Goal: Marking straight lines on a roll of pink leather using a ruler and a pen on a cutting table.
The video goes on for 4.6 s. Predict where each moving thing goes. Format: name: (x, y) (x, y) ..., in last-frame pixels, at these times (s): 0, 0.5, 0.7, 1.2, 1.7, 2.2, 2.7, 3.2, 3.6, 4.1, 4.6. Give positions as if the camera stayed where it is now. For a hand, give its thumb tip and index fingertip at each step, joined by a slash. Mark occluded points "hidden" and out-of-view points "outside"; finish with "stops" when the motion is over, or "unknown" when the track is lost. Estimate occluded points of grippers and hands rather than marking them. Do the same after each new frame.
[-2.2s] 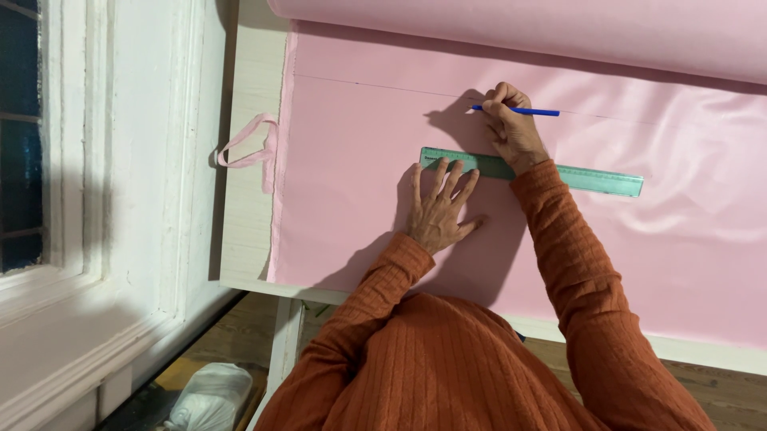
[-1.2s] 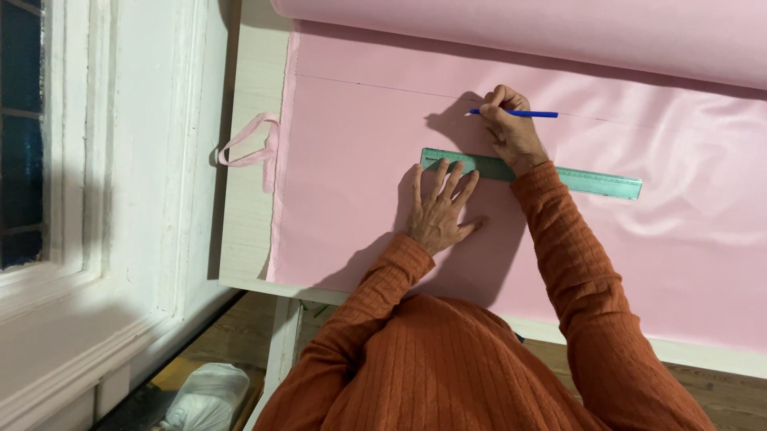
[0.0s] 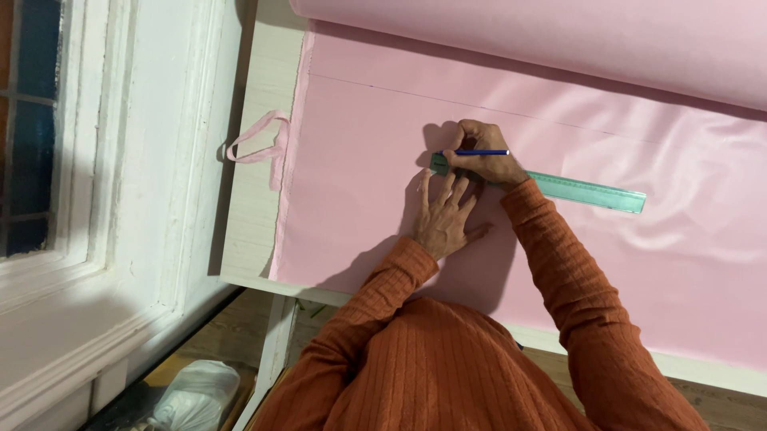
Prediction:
green transparent ruler: (537, 183) (538, 185) (538, 187) (532, 220) (530, 249) (615, 245) (630, 265) (619, 276) (616, 273) (621, 278) (625, 279)
blue pen: (476, 152) (477, 152) (479, 151) (609, 238) (604, 290) (682, 412) (732, 369) (704, 334) (709, 334) (714, 338) (714, 342)
left hand: (475, 225)/(473, 199) (483, 226)/(473, 199) (487, 228)/(474, 200) (482, 260)/(477, 218) (493, 297)/(489, 249) (564, 296)/(560, 247) (574, 317)/(567, 265) (565, 321)/(562, 277) (559, 300)/(556, 271) (554, 298)/(556, 274) (554, 297)/(556, 274)
right hand: (444, 157)/(451, 151) (445, 155)/(453, 149) (447, 155)/(455, 151) (604, 216)/(593, 198) (617, 290)/(614, 257) (692, 400)/(686, 371) (722, 352)/(729, 343) (686, 314)/(718, 301) (687, 316)/(720, 299) (695, 317)/(728, 304) (702, 320)/(730, 307)

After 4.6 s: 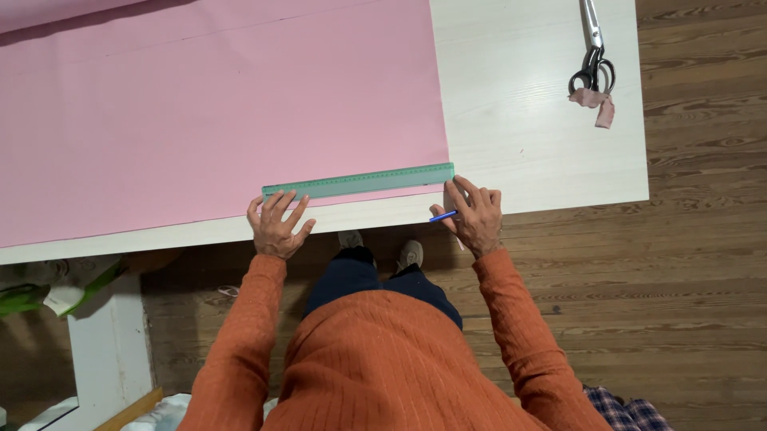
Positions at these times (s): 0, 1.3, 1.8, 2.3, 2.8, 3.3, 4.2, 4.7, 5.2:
green transparent ruler: (358, 183) (367, 174) (360, 168) (361, 171) (354, 170) (364, 172) stops
blue pen: (447, 215) (306, 161) (307, 160) (309, 160) (374, 145) (375, 194) (368, 189) stops
left hand: (314, 218)/(309, 197) (327, 206)/(321, 193) (325, 202)/(321, 190) (328, 203)/(322, 190) (324, 202)/(318, 181) (332, 210)/(323, 184) (329, 206)/(318, 178) stops
right hand: (436, 199)/(447, 180) (284, 172)/(296, 164) (285, 168)/(295, 163) (289, 167)/(297, 162) (361, 118)/(365, 114) (349, 181)/(359, 161) (346, 178)/(348, 157) stops

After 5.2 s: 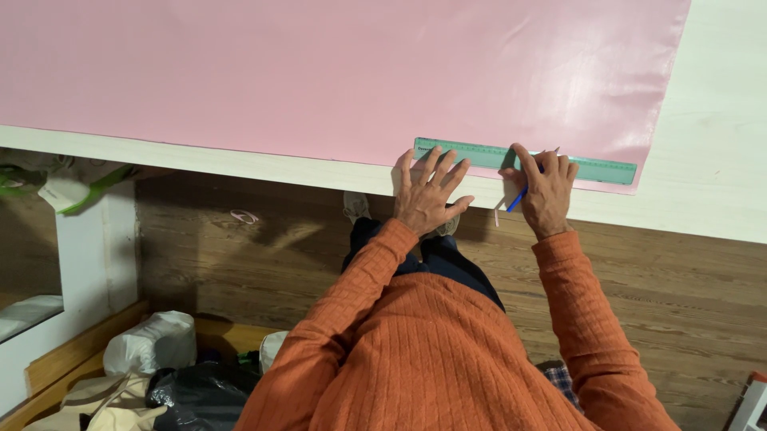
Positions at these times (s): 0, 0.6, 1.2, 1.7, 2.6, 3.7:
green transparent ruler: (525, 162) (526, 165) (527, 165) (528, 164) (517, 172) (424, 107)
blue pen: (527, 188) (466, 136) (465, 138) (466, 137) (528, 122) (594, 249)
left hand: (471, 196)/(466, 161) (468, 198)/(462, 174) (471, 196)/(464, 174) (472, 197)/(463, 175) (466, 199)/(457, 168) (419, 156)/(427, 61)
right hand: (501, 168)/(514, 143) (431, 140)/(441, 133) (434, 141)/(445, 136) (433, 139)/(445, 134) (500, 100)/(506, 96) (578, 221)/(584, 219)

